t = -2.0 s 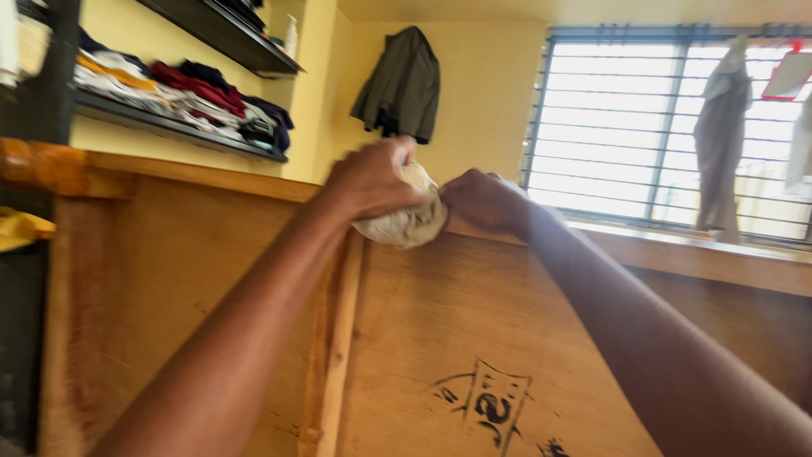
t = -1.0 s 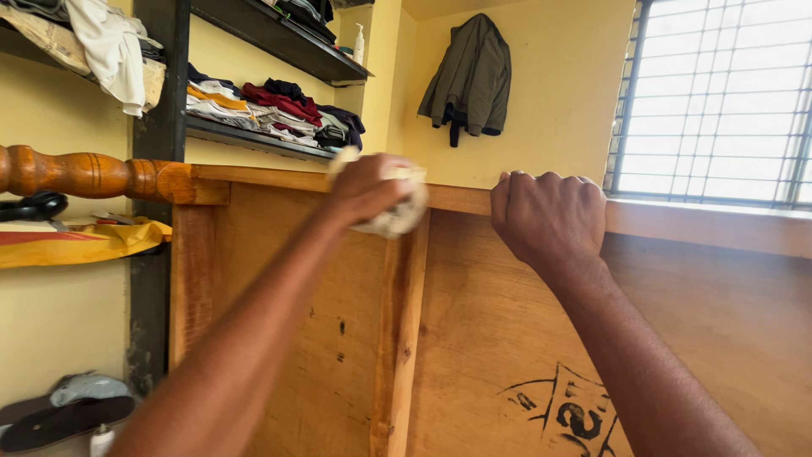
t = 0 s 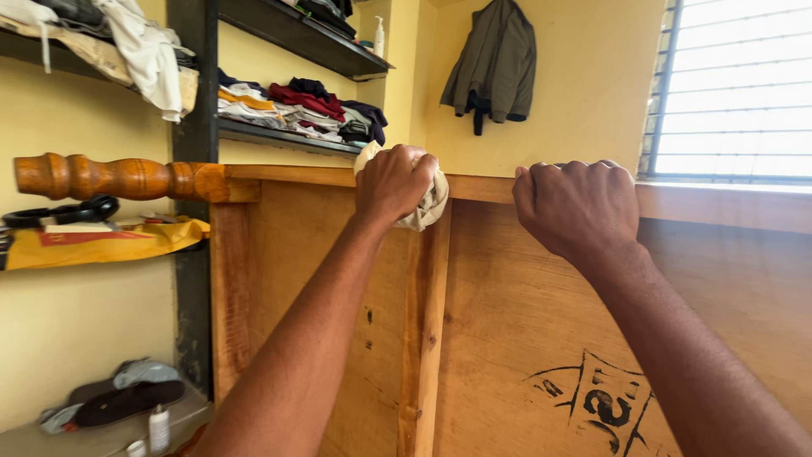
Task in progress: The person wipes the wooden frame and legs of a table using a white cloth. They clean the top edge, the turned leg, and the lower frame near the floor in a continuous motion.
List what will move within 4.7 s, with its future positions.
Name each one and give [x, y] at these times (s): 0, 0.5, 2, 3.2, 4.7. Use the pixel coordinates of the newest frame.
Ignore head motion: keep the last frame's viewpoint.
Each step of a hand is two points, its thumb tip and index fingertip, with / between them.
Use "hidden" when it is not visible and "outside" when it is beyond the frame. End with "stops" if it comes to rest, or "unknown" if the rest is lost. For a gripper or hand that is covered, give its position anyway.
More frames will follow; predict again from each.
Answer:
white cloth: [424, 201] [431, 200] [350, 189] [276, 190] [265, 190]
left hand: [429, 158]/[424, 158] [435, 157]/[428, 153] [343, 157]/[355, 160] [274, 153]/[275, 170] [255, 156]/[256, 167]
right hand: [525, 172]/[553, 215] [518, 172]/[558, 194] [376, 194]/[387, 187] [363, 181]/[366, 189] [320, 187]/[324, 184]

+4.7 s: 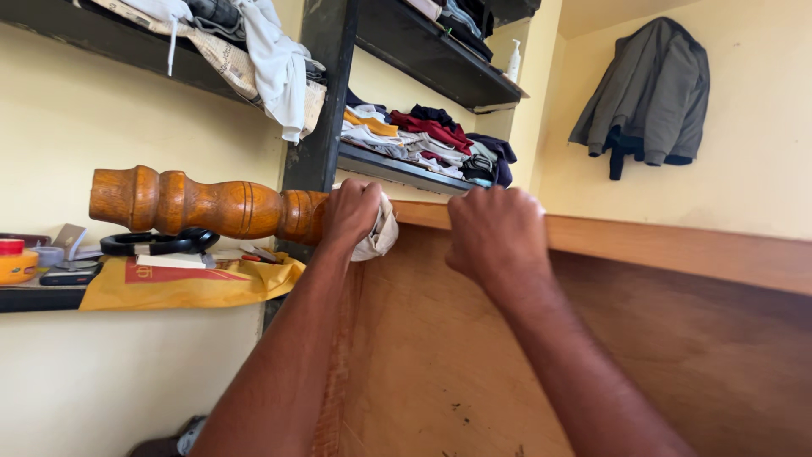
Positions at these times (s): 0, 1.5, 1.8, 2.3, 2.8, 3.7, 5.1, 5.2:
white cloth: [377, 231] [641, 179] [706, 215] [607, 215] [560, 182] [526, 202] [594, 203] [581, 204]
left hand: [371, 186]/[369, 200] [589, 95]/[637, 68] [619, 165]/[609, 152] [530, 164]/[515, 210] [525, 177]/[484, 232] [485, 190]/[487, 201] [491, 178]/[493, 200] [500, 185]/[498, 194]
right hand: [473, 240]/[479, 235] [609, 283]/[676, 38] [802, 181]/[743, 130] [632, 244]/[652, 215] [596, 156]/[587, 115] [519, 186]/[511, 179] [579, 201]/[573, 177] [558, 202]/[552, 182]

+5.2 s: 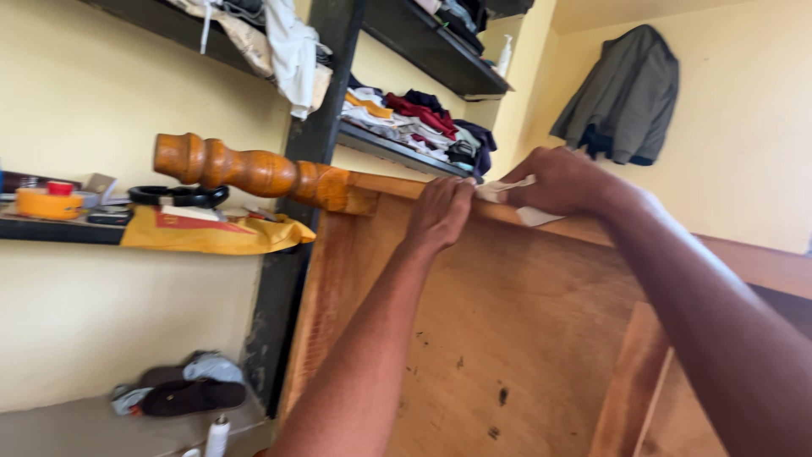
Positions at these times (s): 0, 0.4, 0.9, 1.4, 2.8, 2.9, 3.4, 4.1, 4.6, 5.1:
white cloth: [520, 201] [604, 217] [673, 231] [686, 213] outside [787, 228] [759, 213] [669, 194] [616, 190] [578, 172]
left hand: [471, 183]/[471, 188] [472, 174]/[464, 184] [595, 201]/[587, 210] [587, 199]/[583, 219] [585, 207]/[583, 211] [589, 226]/[585, 202] [526, 278]/[527, 246] [518, 293]/[518, 246] [487, 301]/[486, 241] [458, 306]/[461, 236]
right hand: [504, 198]/[505, 184] [592, 208]/[593, 193] [697, 241]/[694, 216] [704, 235]/[716, 219] [670, 229]/[690, 207] [624, 221]/[648, 201] [608, 208]/[639, 198] [550, 196]/[583, 181] [519, 198]/[546, 192] [496, 191]/[513, 186]

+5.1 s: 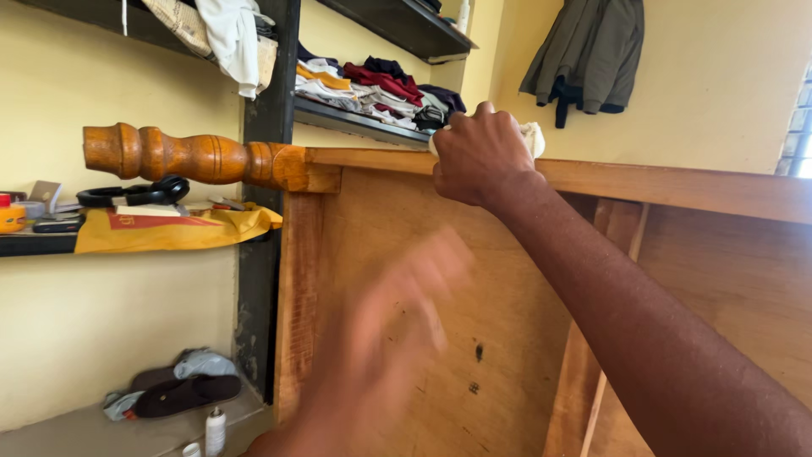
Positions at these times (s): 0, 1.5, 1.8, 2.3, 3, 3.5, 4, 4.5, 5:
white cloth: [527, 140] [482, 182] [463, 176] [459, 175] [418, 162] [404, 145] [365, 143] [304, 166] [306, 204]
left hand: [408, 291]/[405, 216] [375, 185]/[400, 152] [370, 182]/[393, 154] [440, 88]/[424, 116] [431, 129]/[427, 139] [412, 123]/[393, 141] [364, 134]/[355, 133] [291, 166]/[277, 167] [292, 201]/[277, 193]
right hand: [446, 166]/[464, 159] [464, 169]/[465, 154] [446, 165]/[452, 149] [444, 111]/[449, 88] [452, 147]/[465, 147] [461, 175]/[474, 181] [462, 183]/[474, 193] [459, 176]/[468, 187] [455, 177]/[463, 186]

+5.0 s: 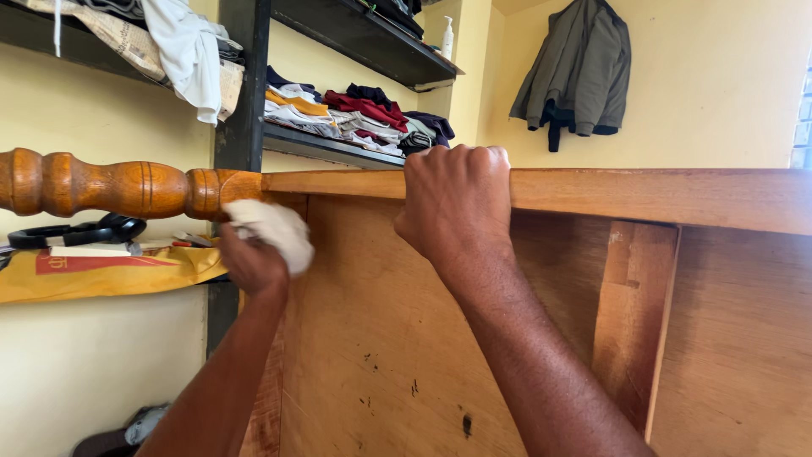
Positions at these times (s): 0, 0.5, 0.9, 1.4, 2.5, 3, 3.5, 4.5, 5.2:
white cloth: [277, 231] [336, 241] [468, 281] [524, 302] [779, 83] [637, 195] [512, 182] [474, 173] [483, 172]
left hand: [260, 228]/[243, 220] [365, 238]/[339, 207] [494, 331]/[534, 275] [535, 340]/[568, 265] [647, 163]/[580, 100] [534, 178]/[538, 169] [421, 159]/[423, 194] [411, 120]/[418, 181] [417, 135]/[424, 170]
right hand: [439, 198]/[447, 209] [437, 199]/[441, 204] [460, 228]/[464, 184] [648, 383]/[610, 341] [765, 206]/outside [691, 235]/[602, 182] [498, 204]/[476, 137] [439, 193]/[434, 136] [451, 186]/[440, 131]

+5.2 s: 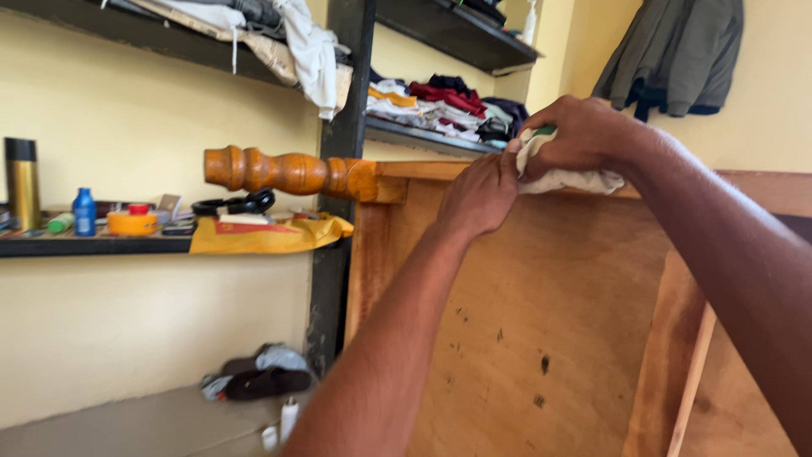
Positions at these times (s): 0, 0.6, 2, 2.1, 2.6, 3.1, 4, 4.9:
white cloth: [558, 171] [485, 180] [339, 130] [343, 168] [358, 179] [345, 165] [329, 182] [324, 171]
left hand: [510, 145]/[510, 168] [306, 195]/[300, 160] [264, 148]/[247, 163] [263, 144]/[246, 166] [263, 146]/[247, 163] [263, 148]/[247, 165] [260, 146]/[242, 167] [242, 146]/[237, 156]
right hand: [534, 181]/[525, 139] [466, 184]/[457, 153] [326, 137]/[344, 113] [312, 146]/[323, 125] [341, 177]/[331, 159] [325, 153]/[325, 141] [321, 178]/[320, 157] [295, 141]/[304, 133]

